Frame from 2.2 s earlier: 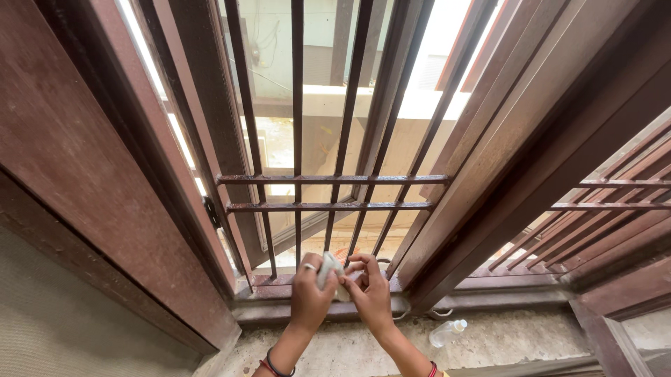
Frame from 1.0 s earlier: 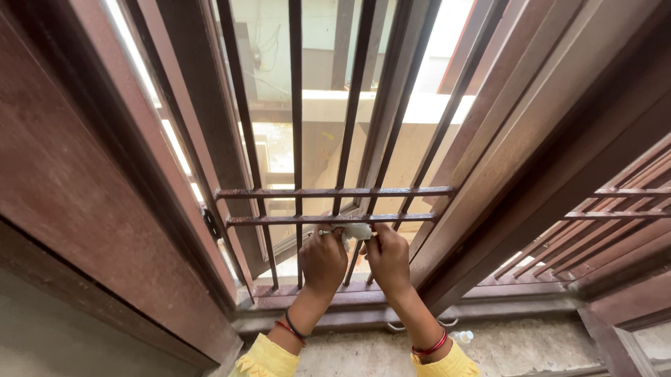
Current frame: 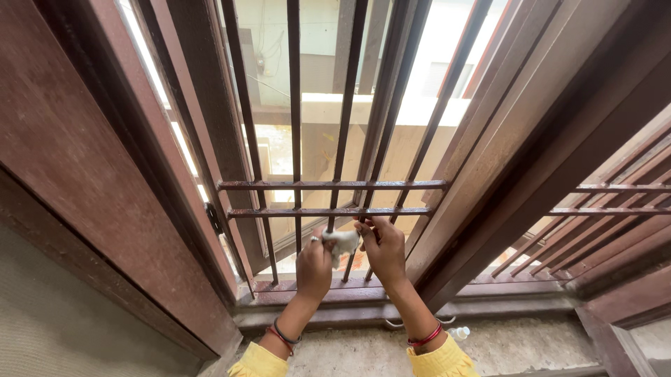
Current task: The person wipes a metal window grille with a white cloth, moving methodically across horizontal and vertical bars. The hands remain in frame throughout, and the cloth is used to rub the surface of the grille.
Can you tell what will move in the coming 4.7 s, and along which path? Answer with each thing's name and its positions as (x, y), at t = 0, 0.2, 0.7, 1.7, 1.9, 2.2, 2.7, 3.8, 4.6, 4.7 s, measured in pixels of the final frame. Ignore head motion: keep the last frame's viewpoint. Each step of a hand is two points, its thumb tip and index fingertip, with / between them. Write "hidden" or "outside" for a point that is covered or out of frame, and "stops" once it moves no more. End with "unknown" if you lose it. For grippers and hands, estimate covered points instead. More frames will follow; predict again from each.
white cloth: (339, 242) (339, 224) (347, 207) (305, 277) (290, 243) (310, 220) (312, 232) (308, 224) (310, 266) (308, 272)
left hand: (327, 241)/(329, 234) (330, 223)/(325, 212) (345, 213)/(337, 210) (311, 278)/(302, 266) (292, 248)/(277, 235) (305, 220)/(299, 220) (305, 237)/(299, 231) (305, 221)/(305, 212) (304, 271)/(297, 257) (302, 274)/(298, 264)

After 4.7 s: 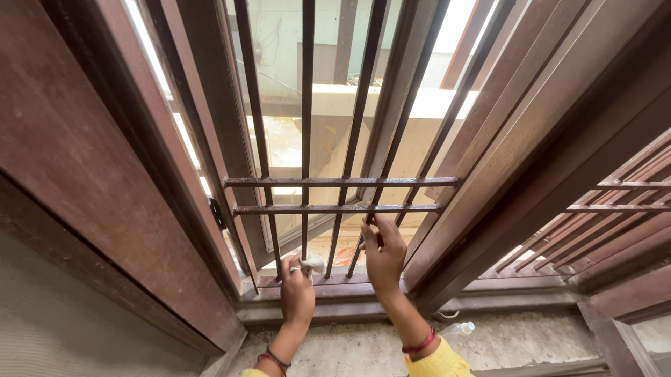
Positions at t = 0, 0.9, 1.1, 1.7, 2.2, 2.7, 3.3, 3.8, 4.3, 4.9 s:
white cloth: (311, 267) (318, 341) (333, 323) (399, 248) (401, 206) (340, 207) (298, 205) (407, 209) (408, 184) (251, 174)
left hand: (305, 269)/(301, 259) (323, 344)/(318, 327) (321, 348)/(313, 338) (304, 243)/(304, 237) (308, 234)/(302, 231) (307, 235)/(304, 227) (307, 236)/(305, 230) (308, 233)/(308, 229) (306, 233)/(307, 228) (306, 239)/(305, 238)
right hand: (363, 227)/(369, 216) (321, 308)/(316, 297) (315, 317)/(313, 304) (422, 259)/(419, 248) (396, 228)/(403, 205) (325, 220)/(326, 211) (291, 214)/(284, 202) (412, 212)/(413, 204) (406, 187)/(409, 179) (243, 190)/(239, 181)

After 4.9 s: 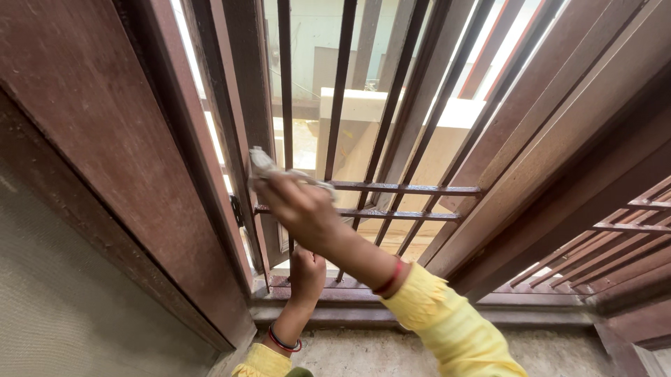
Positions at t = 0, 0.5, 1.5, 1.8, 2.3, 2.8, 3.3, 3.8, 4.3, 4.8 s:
white cloth: (275, 174) (354, 187) (388, 202) (382, 203) (388, 208) (433, 209) (425, 201) (425, 208) (364, 203) (358, 205)
right hand: (266, 189)/(263, 180) (351, 192)/(355, 181) (398, 197)/(393, 203) (388, 195)/(396, 201) (387, 208)/(399, 212) (437, 211)/(448, 213) (422, 197)/(432, 205) (424, 219)/(436, 222) (367, 212)/(380, 212) (358, 212)/(370, 215)

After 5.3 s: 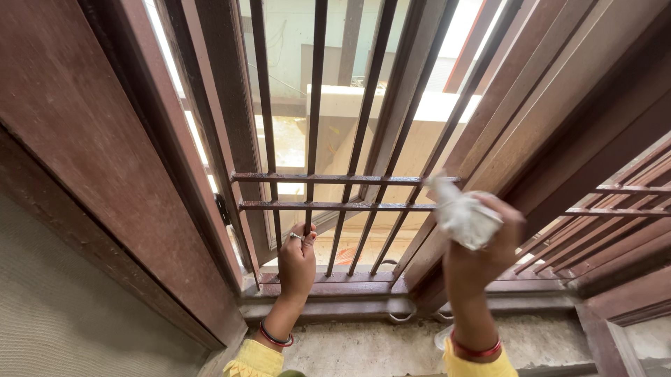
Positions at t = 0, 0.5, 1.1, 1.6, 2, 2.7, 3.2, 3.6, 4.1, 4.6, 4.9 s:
white cloth: (461, 215) (418, 209) (459, 205) (252, 206) (429, 206) (265, 179) (370, 167) (427, 220) (362, 212) (347, 269) (375, 218)
left hand: (313, 229)/(313, 229) (315, 229)/(314, 228) (314, 231)/(314, 230) (309, 236)/(292, 221) (313, 229)/(312, 229) (312, 234)/(304, 226) (313, 228)/(312, 226) (313, 228)/(313, 229) (314, 229)/(314, 229) (314, 237)/(312, 223) (322, 243)/(312, 221)
right hand: (448, 199)/(469, 201) (425, 226)/(411, 209) (442, 225)/(445, 218) (264, 234)/(258, 212) (415, 224)/(422, 212) (268, 198)/(270, 192) (360, 189)/(367, 191) (416, 228)/(427, 226) (359, 224)/(364, 224) (350, 274)/(352, 266) (371, 233)/(377, 221)

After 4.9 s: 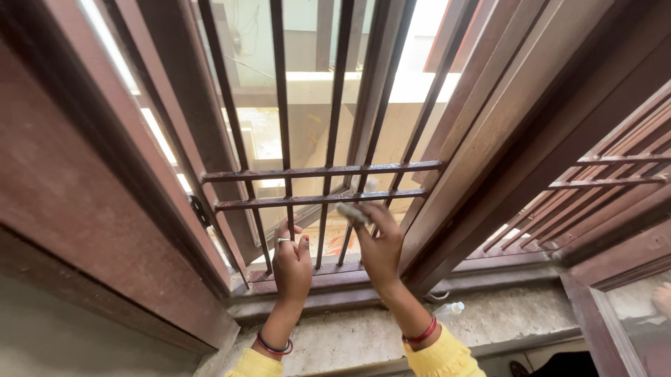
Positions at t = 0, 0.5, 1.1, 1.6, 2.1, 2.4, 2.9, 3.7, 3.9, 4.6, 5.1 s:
white cloth: (355, 208) (339, 237) (342, 241) (326, 207) (318, 240) (317, 254) (322, 215) (333, 251) (338, 248) (322, 307) (299, 265)
left hand: (304, 238)/(292, 217) (308, 241)/(286, 218) (321, 255)/(322, 255) (314, 221)/(312, 209) (312, 248)/(314, 249) (310, 255)/(312, 246) (313, 230)/(314, 218) (327, 260)/(315, 251) (338, 262)/(329, 248) (318, 284)/(313, 275) (301, 263)/(288, 250)
right hand: (353, 224)/(358, 211) (341, 246)/(341, 239) (360, 238)/(357, 236) (333, 213)/(334, 203) (326, 245)/(325, 234) (320, 257)/(321, 241) (327, 225)/(329, 210) (338, 258)/(332, 255) (349, 261)/(342, 257) (321, 318)/(317, 298) (311, 249)/(310, 242)

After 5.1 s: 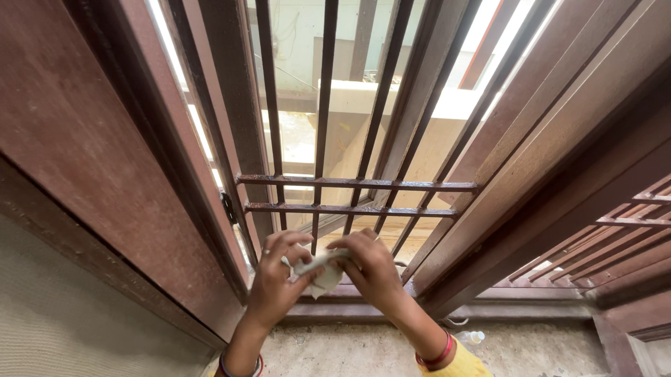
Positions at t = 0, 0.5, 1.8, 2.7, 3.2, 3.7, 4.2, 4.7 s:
white cloth: (321, 271) (311, 227) (319, 206) (340, 253) (353, 204) (344, 248) (340, 270) (384, 281)
left hand: (323, 270)/(312, 256) (297, 221)/(291, 218) (337, 255)/(312, 213) (333, 262)/(333, 250) (348, 224)/(342, 210) (337, 258)/(339, 241) (336, 277)/(330, 259) (346, 308)/(350, 287)
right hand: (335, 257)/(335, 250) (327, 229)/(327, 216) (320, 250)/(325, 223) (353, 262)/(358, 255) (359, 218)/(362, 216) (347, 257)/(348, 247) (342, 275)/(346, 274) (393, 291)/(393, 281)

